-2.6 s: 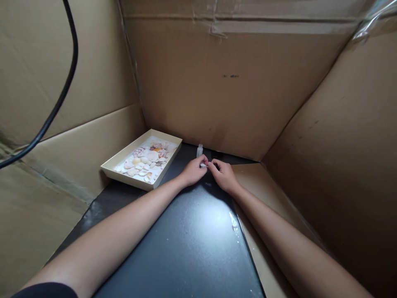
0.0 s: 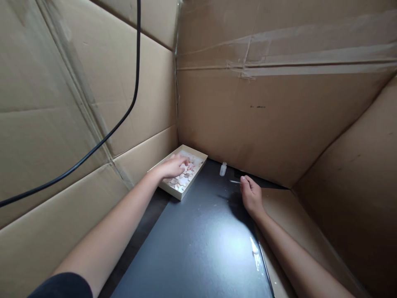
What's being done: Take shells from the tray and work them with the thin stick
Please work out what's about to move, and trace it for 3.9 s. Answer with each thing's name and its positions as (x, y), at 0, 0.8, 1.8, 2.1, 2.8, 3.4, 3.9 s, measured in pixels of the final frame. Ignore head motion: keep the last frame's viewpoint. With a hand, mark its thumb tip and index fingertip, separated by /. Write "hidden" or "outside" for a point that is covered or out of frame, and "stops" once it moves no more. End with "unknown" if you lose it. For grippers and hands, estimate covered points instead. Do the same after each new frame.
speckled cream shell: hidden hidden hidden (199, 145) (221, 181) stops
left hand: (185, 171)/(189, 169) (185, 166)/(189, 165) (190, 165)/(196, 162) (198, 149)/(202, 146) (222, 175)/(227, 174) (223, 177)/(222, 178) (223, 177)/(225, 176)

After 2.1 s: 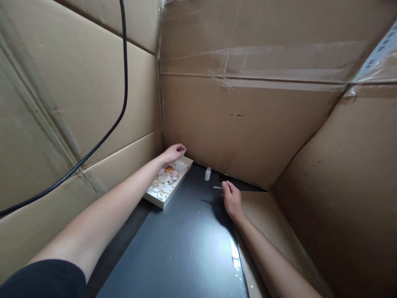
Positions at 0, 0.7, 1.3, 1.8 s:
speckled cream shell: (184, 151) (205, 188) stops
left hand: (182, 155)/(186, 152) (206, 181)/(210, 180) (207, 183)/(206, 184) (207, 183)/(209, 182)

